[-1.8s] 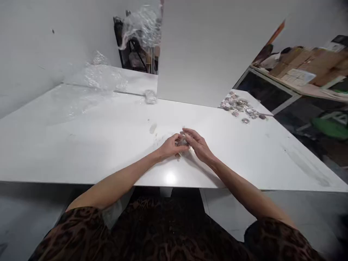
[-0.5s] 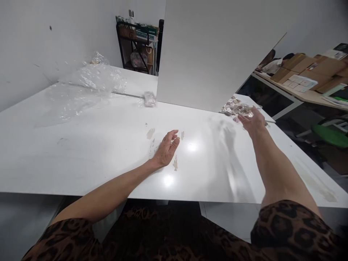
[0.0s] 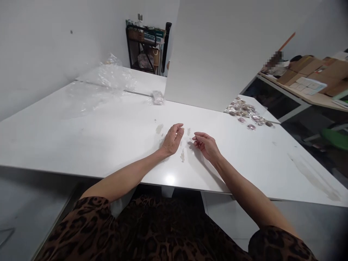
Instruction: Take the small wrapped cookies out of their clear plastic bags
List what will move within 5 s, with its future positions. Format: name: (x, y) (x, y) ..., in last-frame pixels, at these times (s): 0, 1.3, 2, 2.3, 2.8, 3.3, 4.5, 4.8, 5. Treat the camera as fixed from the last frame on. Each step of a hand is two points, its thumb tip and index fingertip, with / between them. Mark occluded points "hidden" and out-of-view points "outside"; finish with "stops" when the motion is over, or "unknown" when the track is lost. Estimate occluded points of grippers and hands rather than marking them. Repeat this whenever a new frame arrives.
clear plastic bag: (158, 97) hidden (187, 132) (193, 132) (194, 140) (184, 126) (188, 135) (184, 134) (195, 131)
right hand: (194, 136)/(196, 134) (180, 127)/(180, 128) (197, 124)/(196, 125) (209, 118)/(209, 120) (225, 114)/(219, 115) (196, 121)/(197, 121) (218, 121)/(219, 125) (217, 119)/(217, 123) (221, 113)/(219, 120)

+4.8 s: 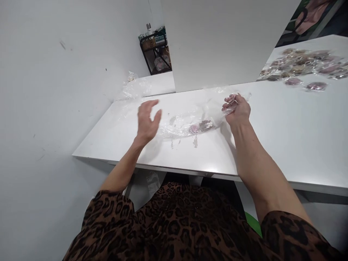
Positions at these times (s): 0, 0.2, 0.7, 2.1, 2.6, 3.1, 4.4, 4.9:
clear plastic bag: (196, 120) (205, 115) (202, 111) (200, 62) (202, 73) (217, 81) (181, 114) (144, 102)
pink wrapped cookie: (194, 129) (193, 129) (187, 119) hidden hidden hidden (197, 130) (197, 130)
brown wrapped cookie: (206, 125) (206, 124) (200, 113) (208, 117) (208, 117) (208, 117) hidden hidden
left hand: (163, 112)/(160, 104) (194, 113)/(189, 109) (192, 96)/(187, 104) outside outside (156, 24)/(169, 34) (187, 109)/(183, 113) (154, 102)/(145, 103)
right hand: (235, 93)/(233, 98) (233, 84)/(233, 94) (241, 84)/(237, 92) (230, 91)/(232, 93) (208, 101)/(204, 89) (231, 78)/(221, 85) (190, 115)/(193, 117) (192, 113)/(190, 112)

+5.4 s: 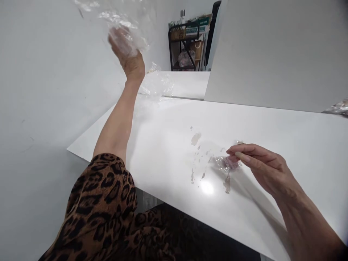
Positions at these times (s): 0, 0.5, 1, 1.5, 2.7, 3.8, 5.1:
clear plastic bag: (120, 18) (154, 86) (154, 86) hidden hidden hidden hidden
pink wrapped cookie: (228, 163) (228, 163) (234, 163) (225, 148) hidden hidden hidden
clear plastic bag: hidden (201, 99) (201, 99) (201, 99) (201, 99) (199, 97) (221, 150)
left hand: (136, 48)/(116, 44) (220, 157)/(211, 144) (238, 172)/(232, 162) (228, 138)/(222, 141) (243, 153)/(236, 150) (198, 107)/(200, 94) (215, 136)/(214, 139)
right hand: (240, 155)/(232, 150) (230, 153)/(237, 142) (237, 154)/(243, 145) (249, 147)/(254, 143) outside (231, 143)/(231, 143) (226, 159)/(231, 131)

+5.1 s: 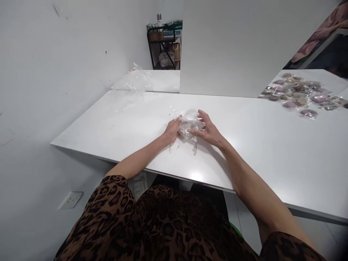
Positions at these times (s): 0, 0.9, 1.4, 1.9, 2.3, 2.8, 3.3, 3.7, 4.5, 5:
clear plastic bag: (189, 125) (200, 122) (197, 130) (192, 144) (193, 133) (201, 138) (199, 137) (192, 143) (188, 138) (196, 129)
brown wrapped cookie: hidden hidden hidden (197, 136) (196, 129) (196, 120) (195, 109) (188, 122) (193, 119) (196, 123)
yellow wrapped cookie: hidden hidden hidden (192, 144) hidden hidden hidden (192, 130) (196, 128) (201, 133)
left hand: (185, 117)/(185, 120) (194, 129)/(192, 128) (180, 152)/(174, 149) (188, 132)/(182, 133) (189, 116)/(185, 121) (193, 101)/(187, 106) (187, 94)/(183, 103) (189, 110)/(179, 106) (177, 114)/(171, 122) (202, 89)/(196, 96)
right hand: (190, 130)/(196, 112) (218, 106)/(208, 112) (216, 112)/(217, 116) (220, 108)/(219, 114) (223, 107)/(222, 115) (222, 105)/(221, 112) (202, 121)/(203, 114) (196, 125)/(196, 118) (201, 127)/(205, 123) (208, 110)/(204, 118)

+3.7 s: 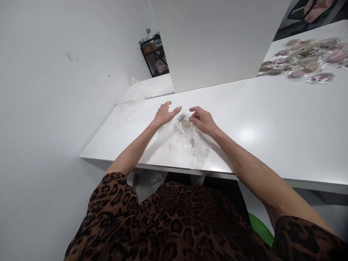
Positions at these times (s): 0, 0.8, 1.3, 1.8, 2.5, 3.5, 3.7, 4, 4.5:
clear plastic bag: (188, 136) (185, 133) (186, 122) (176, 105) hidden (193, 148) (173, 132) (137, 82) (132, 90)
brown wrapped cookie: (183, 117) (188, 114) (191, 118) (194, 121) stops
yellow wrapped cookie: (185, 124) (190, 121) (196, 126) (202, 131) stops
left hand: (180, 106)/(172, 105) (171, 113)/(168, 121) (180, 86)/(180, 93) (162, 61)/(170, 67) unknown
right hand: (189, 119)/(188, 113) (196, 120)/(199, 116) (196, 102)/(196, 111) (198, 114)/(197, 111) (202, 96)/(202, 100) (189, 113)/(187, 113) (194, 108)/(194, 107) stops

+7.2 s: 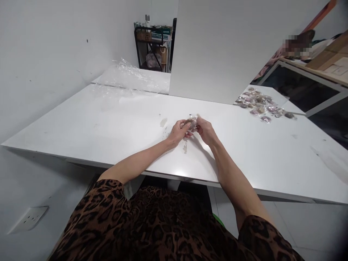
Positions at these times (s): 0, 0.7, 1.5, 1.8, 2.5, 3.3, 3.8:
brown wrapped cookie: (191, 124) (220, 129) hidden hidden hidden hidden hidden
yellow wrapped cookie: (194, 126) (222, 131) hidden hidden hidden hidden hidden
clear plastic bag: hidden (162, 97) (162, 97) (162, 97) (162, 97) (175, 98) (196, 116)
left hand: (192, 122)/(188, 122) (187, 121)/(190, 125) (189, 123)/(191, 127) (185, 118)/(186, 126) (182, 115)/(184, 122) (174, 106)/(177, 113) (185, 118)/(189, 107)
right hand: (196, 117)/(192, 123) (215, 132)/(220, 135) (209, 122)/(212, 121) (187, 111)/(188, 111) (175, 108)/(175, 106) (181, 92)/(183, 93) (200, 104)/(201, 109)

